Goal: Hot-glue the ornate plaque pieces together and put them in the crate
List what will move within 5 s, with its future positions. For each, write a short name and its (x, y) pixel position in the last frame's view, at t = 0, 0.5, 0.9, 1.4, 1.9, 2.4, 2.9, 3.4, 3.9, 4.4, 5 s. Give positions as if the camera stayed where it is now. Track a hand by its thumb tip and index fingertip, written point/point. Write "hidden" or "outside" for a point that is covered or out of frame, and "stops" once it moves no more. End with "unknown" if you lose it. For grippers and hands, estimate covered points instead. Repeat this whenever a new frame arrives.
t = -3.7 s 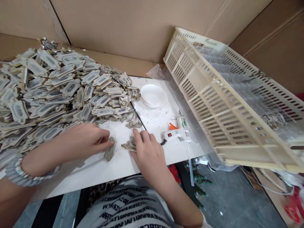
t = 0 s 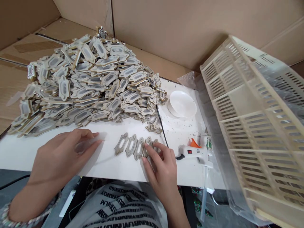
stack of translucent oval inserts: (88, 145) (84, 137) (100, 140) (112, 143) (117, 145) (123, 155) (132, 170) (129, 159) (132, 159) (135, 164) (126, 160)
left hand: (98, 140)/(88, 140) (92, 137)/(71, 137) (111, 129)/(92, 130) (120, 136)/(104, 136) (123, 147)/(108, 143) (127, 157)/(114, 159) (132, 180)/(127, 159) (133, 166)/(127, 156) (136, 166)/(131, 152) (137, 168)/(133, 156) (127, 160)/(125, 151)
right hand: (146, 157)/(144, 145) (149, 156)/(147, 145) (104, 162)/(118, 131) (105, 151)/(114, 126) (118, 150)/(115, 135) (116, 163)/(119, 145) (128, 182)/(130, 161) (135, 169)/(130, 167) (136, 167)/(130, 166) (157, 170)/(154, 171) (162, 152)/(158, 151)

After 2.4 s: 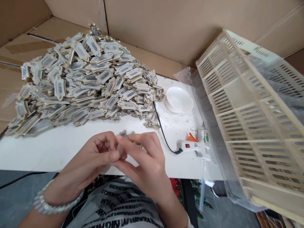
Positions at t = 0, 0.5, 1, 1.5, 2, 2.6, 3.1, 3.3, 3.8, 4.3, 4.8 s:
stack of translucent oval inserts: (121, 151) (130, 165) (128, 154) (130, 154) (133, 159) (124, 156) (125, 154) (124, 154) (126, 156) (126, 153) (128, 153)
left hand: (124, 152)/(113, 155) (130, 173)/(125, 155) (131, 161)/(125, 152) (134, 160)/(129, 148) (135, 163)/(130, 152) (125, 156)/(124, 147) (127, 156)/(125, 146) (126, 154)/(123, 146) (130, 159)/(125, 146) (131, 156)/(125, 144) (133, 154)/(126, 144)
right hand: (115, 158)/(117, 141) (127, 176)/(128, 156) (134, 164)/(128, 162) (135, 162)/(128, 161) (155, 164)/(152, 165) (160, 147)/(157, 146) (156, 148)/(155, 145) (159, 151)/(156, 147) (135, 164)/(132, 157) (137, 162)/(131, 161) (153, 144)/(151, 149)

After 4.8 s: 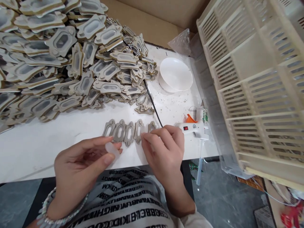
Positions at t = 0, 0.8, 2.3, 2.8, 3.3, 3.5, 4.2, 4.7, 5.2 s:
stack of translucent oval inserts: (112, 150) (112, 150) (110, 150) (109, 146) (109, 148) (111, 149) (102, 144) (128, 174) (128, 172)
left hand: (119, 151)/(109, 139) (117, 151)/(107, 138) (114, 152)/(104, 137) (116, 150)/(107, 138) (114, 153)/(105, 137) (116, 152)/(108, 138) (105, 148)/(96, 133) (130, 175)/(136, 167) (132, 175)/(135, 165)
right hand: (146, 133)/(143, 139) (143, 130)/(141, 132) (139, 143)/(142, 136) (121, 155)/(112, 150) (124, 156)/(114, 155) (128, 157)/(119, 155) (138, 132)/(136, 135) (135, 134)/(133, 134) (131, 137)/(131, 138)

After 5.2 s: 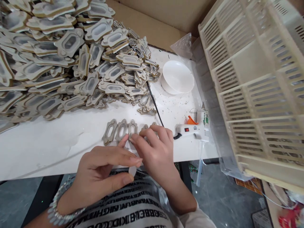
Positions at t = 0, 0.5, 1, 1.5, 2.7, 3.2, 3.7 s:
ornate metal plaque frame: (121, 130) (121, 130) (121, 129) (128, 133) stops
stack of translucent oval inserts: (133, 170) (116, 158) (100, 162) (106, 154) (96, 143) (105, 139) (105, 138)
left hand: (135, 174)/(140, 163) (117, 163)/(113, 149) (100, 166)/(94, 154) (112, 161)/(105, 146) (97, 145)/(88, 134) (106, 139)/(98, 130) (109, 140)/(101, 129)
right hand: (133, 137)/(133, 138) (136, 138)/(136, 132) (120, 151)/(117, 137) (117, 165)/(111, 162) (132, 135)/(128, 139) (129, 134)/(131, 138) (128, 136)/(130, 135)

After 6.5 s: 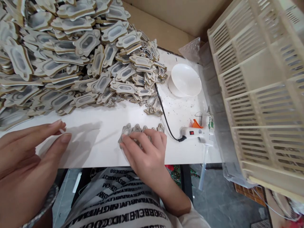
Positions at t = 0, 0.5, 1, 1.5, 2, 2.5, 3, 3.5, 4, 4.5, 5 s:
ornate metal plaque frame: (145, 129) (145, 129) (145, 129) (145, 129) (145, 129) (145, 129) (145, 136) (181, 130) (181, 126) (154, 94) (152, 94)
white hot glue gun: (200, 134) (200, 134) (200, 134) (200, 134) (208, 134) (275, 166) (299, 109) (226, 107) (230, 109) (213, 119) (190, 133)
right hand: (123, 141)/(124, 138) (161, 146)/(158, 141) (207, 145)/(212, 138) (222, 146)/(224, 148) (220, 155)/(211, 160) (229, 154)/(227, 125) (241, 105)/(238, 85) (188, 112)/(187, 118) (186, 117)/(183, 119) (186, 120)/(186, 113) (176, 128)/(181, 133)

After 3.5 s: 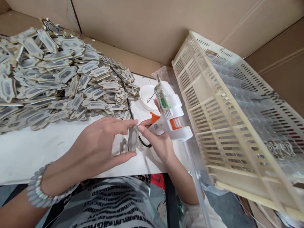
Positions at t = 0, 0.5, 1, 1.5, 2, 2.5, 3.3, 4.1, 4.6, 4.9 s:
ornate metal plaque frame: (133, 138) (135, 135) (114, 110) (106, 111) (107, 114) (107, 114) (107, 114) (102, 103) stops
white hot glue gun: (169, 118) (172, 120) (166, 128) (154, 142) (153, 141) (155, 142) (156, 138) (147, 144) (150, 142) (150, 142)
left hand: (133, 149)/(133, 129) (137, 134)/(137, 124) (114, 110)/(112, 102) (108, 112)/(111, 102) (108, 114)/(112, 104) (107, 113)/(112, 104) (109, 114)/(112, 105) (103, 105)/(103, 97) stops
right hand: (138, 123)/(141, 129) (138, 127)/(139, 130) (144, 130)/(143, 125) (141, 139)/(142, 142) (140, 140)/(140, 143) (141, 140)/(145, 145) (142, 137)/(144, 141) (137, 140)/(136, 144) (140, 141)/(144, 147) (141, 141)/(145, 147)

